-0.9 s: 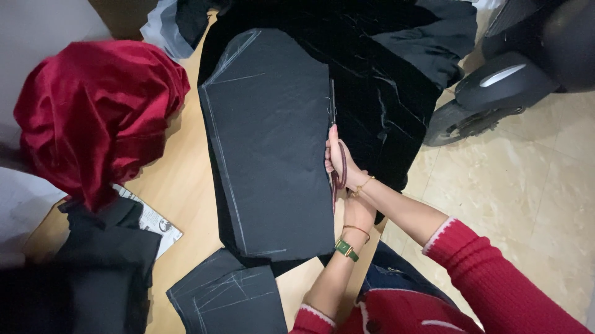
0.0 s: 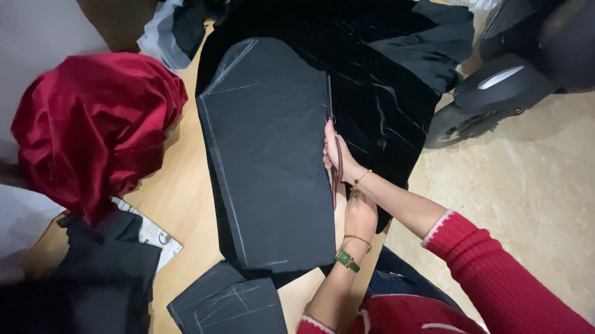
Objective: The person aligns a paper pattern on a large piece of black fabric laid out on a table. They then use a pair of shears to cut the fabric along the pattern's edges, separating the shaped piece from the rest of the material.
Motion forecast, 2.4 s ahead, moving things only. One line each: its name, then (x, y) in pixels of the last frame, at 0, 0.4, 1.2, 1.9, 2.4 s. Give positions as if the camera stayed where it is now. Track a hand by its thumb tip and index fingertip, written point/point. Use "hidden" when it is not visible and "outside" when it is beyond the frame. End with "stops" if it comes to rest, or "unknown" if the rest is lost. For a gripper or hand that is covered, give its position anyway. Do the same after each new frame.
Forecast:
large shears with dark red handles: (333, 137) (334, 139) (333, 131) (351, 134) (406, 179)
left hand: (372, 196)/(366, 194) (373, 196)/(368, 199) (376, 188)/(368, 188) (378, 189)/(371, 186) (380, 183)/(374, 184)
right hand: (329, 120)/(324, 140) (327, 121)/(325, 141) (326, 111)/(322, 130) (353, 118)/(340, 141) (404, 207)/(414, 190)

